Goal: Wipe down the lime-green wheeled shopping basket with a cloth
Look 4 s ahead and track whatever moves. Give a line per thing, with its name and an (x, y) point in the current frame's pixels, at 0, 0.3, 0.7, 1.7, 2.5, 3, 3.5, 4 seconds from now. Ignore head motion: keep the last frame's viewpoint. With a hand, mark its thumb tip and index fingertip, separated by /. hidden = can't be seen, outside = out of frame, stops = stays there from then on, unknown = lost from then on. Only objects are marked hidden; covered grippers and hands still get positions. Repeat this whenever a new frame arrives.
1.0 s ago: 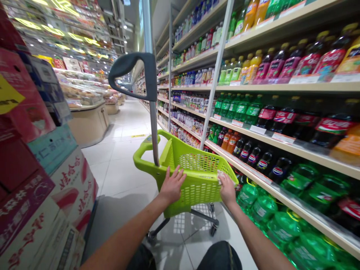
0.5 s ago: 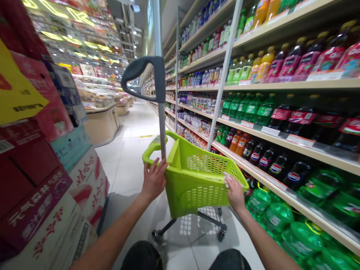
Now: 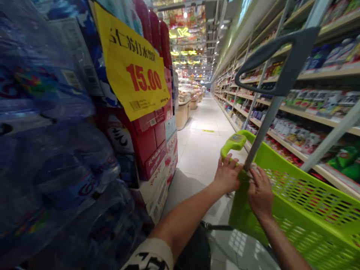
lime-green wheeled shopping basket: (292, 202) (283, 197) (289, 203) (282, 199) (291, 200) (292, 201) (293, 202) (295, 199)
small whitish cloth: (253, 170) (251, 172) (260, 177) hidden (331, 220) outside outside (348, 232)
left hand: (239, 180)/(244, 166) (239, 177)/(244, 164) (243, 183)/(248, 169) (239, 178)/(245, 165) (258, 188)/(265, 178) (258, 189)/(266, 179) (262, 193)/(268, 181) (239, 171)/(241, 159)
right hand: (253, 182)/(249, 169) (251, 179)/(250, 166) (265, 189)/(263, 176) unknown

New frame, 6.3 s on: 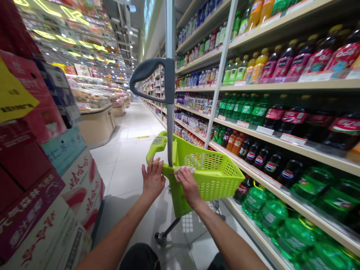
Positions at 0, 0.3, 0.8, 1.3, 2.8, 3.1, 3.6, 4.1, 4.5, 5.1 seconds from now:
lime-green wheeled shopping basket: (198, 173) (198, 172) (192, 174) (197, 175) (186, 171) (186, 165) (174, 160) (173, 166) (175, 167) (178, 165)
small whitish cloth: (181, 172) (178, 168) (157, 106) (172, 146) (208, 172) (178, 167) (185, 167) (201, 167) (173, 161) (173, 159)
right hand: (183, 183)/(176, 177) (180, 182)/(174, 174) (166, 113)/(157, 107) (175, 150)/(169, 143) (210, 176)/(205, 170) (180, 175)/(174, 165) (190, 175)/(185, 165) (207, 169)/(199, 163) (177, 169)/(174, 155) (199, 160)/(197, 152)

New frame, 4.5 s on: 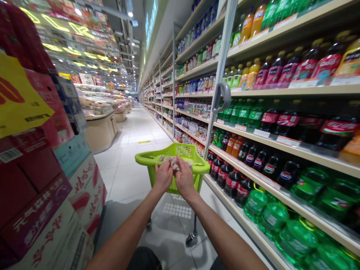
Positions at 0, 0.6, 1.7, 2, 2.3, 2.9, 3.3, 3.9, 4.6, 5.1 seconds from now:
small whitish cloth: (174, 163) (174, 162) (170, 156) (170, 155) (186, 161) (188, 159) (181, 160) (152, 155) (183, 161) (169, 156)
left hand: (171, 165)/(175, 159) (170, 160)/(173, 154) (173, 156)/(174, 154) (177, 159)/(179, 156) (188, 164)/(190, 161) (186, 163)/(189, 159) (177, 163)/(180, 159) (155, 156)/(158, 152) (183, 163)/(184, 161) (171, 156)/(174, 154)
right hand: (178, 170)/(175, 157) (198, 162)/(196, 155) (201, 168)/(204, 155) (200, 170)/(200, 159) (197, 171)/(196, 161) (201, 171)/(199, 162) (194, 171)/(192, 163) (199, 171)/(197, 163) (196, 176)/(195, 164) (199, 172)/(200, 160)

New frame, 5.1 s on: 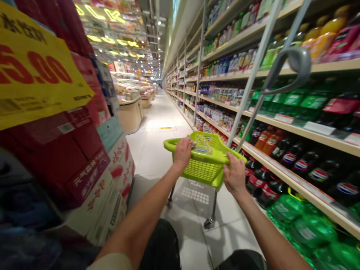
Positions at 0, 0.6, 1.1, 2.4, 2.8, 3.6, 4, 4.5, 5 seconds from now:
lime-green wheeled shopping basket: (201, 159) (201, 156) (201, 155) (201, 156) (205, 155) (206, 156) stops
small whitish cloth: (192, 143) (220, 153) (220, 151) (234, 155) (220, 155) (227, 154) (240, 155) (232, 156) (224, 154)
left hand: (194, 144)/(197, 142) (217, 154)/(220, 150) (215, 156)/(217, 144) (204, 157)/(204, 150) (211, 160)/(211, 151) (210, 164)/(214, 153) (204, 163)/(206, 151) (206, 164)/(209, 152) (210, 166)/(212, 152)
right hand: (224, 165)/(227, 152) (227, 164)/(233, 150) (224, 157)/(226, 145) (238, 162)/(231, 157) (225, 164)/(219, 158) (233, 163)/(225, 155) (242, 162)/(235, 154) (235, 163)/(229, 156) (228, 165)/(220, 158)

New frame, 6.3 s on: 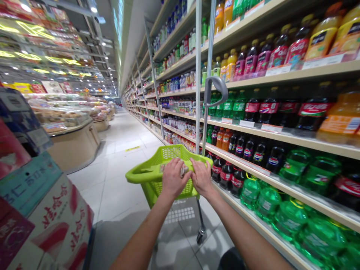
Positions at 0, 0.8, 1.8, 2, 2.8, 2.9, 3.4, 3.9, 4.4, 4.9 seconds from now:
lime-green wheeled shopping basket: (170, 174) (174, 174) (174, 174) (172, 174) (173, 174) (173, 174) (175, 174) (178, 173) (172, 179) (176, 186)
small whitish cloth: (183, 168) (161, 170) (156, 169) (182, 170) (157, 170) (166, 170) (158, 172) (189, 179) (178, 182) (186, 183)
left hand: (189, 172)/(185, 163) (162, 168)/(161, 163) (157, 168)/(156, 163) (180, 172)/(182, 167) (157, 169)/(157, 164) (166, 170)/(168, 165) (154, 170)/(156, 168) (187, 181)/(190, 176) (177, 182)/(180, 176) (184, 181)/(187, 177)
right hand: (190, 170)/(189, 159) (194, 176)/(191, 161) (194, 178)/(192, 161) (194, 179)/(189, 165) (196, 179)/(191, 167) (196, 179)/(191, 166) (202, 176)/(198, 165) (202, 173)/(195, 166) (204, 181)/(199, 174) (214, 178)/(209, 174)

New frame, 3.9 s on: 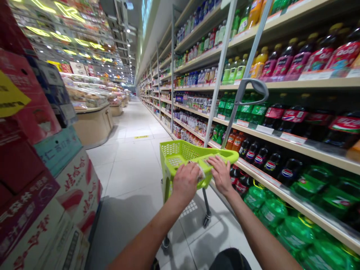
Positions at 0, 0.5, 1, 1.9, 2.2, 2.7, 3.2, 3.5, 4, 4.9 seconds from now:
lime-green wheeled shopping basket: (188, 165) (182, 169) (184, 177) (193, 185) (194, 187) (194, 188) (196, 188) (196, 189) (194, 184) (193, 184)
small whitish cloth: (199, 173) (188, 173) (193, 176) (147, 185) (169, 186) (167, 185) (168, 186) (193, 190) (262, 168) (243, 184)
left hand: (197, 174)/(200, 170) (186, 173)/(190, 169) (191, 174)/(195, 170) (147, 185)/(148, 180) (164, 188)/(168, 184) (165, 186)/(168, 182) (167, 186)/(170, 183) (190, 190)/(193, 186) (183, 193)/(185, 180) (183, 194)/(181, 183)
right hand: (211, 169)/(205, 161) (214, 177)/(208, 169) (224, 176)/(219, 172) (221, 190)/(218, 177) (223, 191)/(219, 179) (229, 191)/(223, 179) (228, 191)/(224, 178) (213, 196)/(210, 184) (262, 175)/(261, 164) (247, 189)/(240, 181)

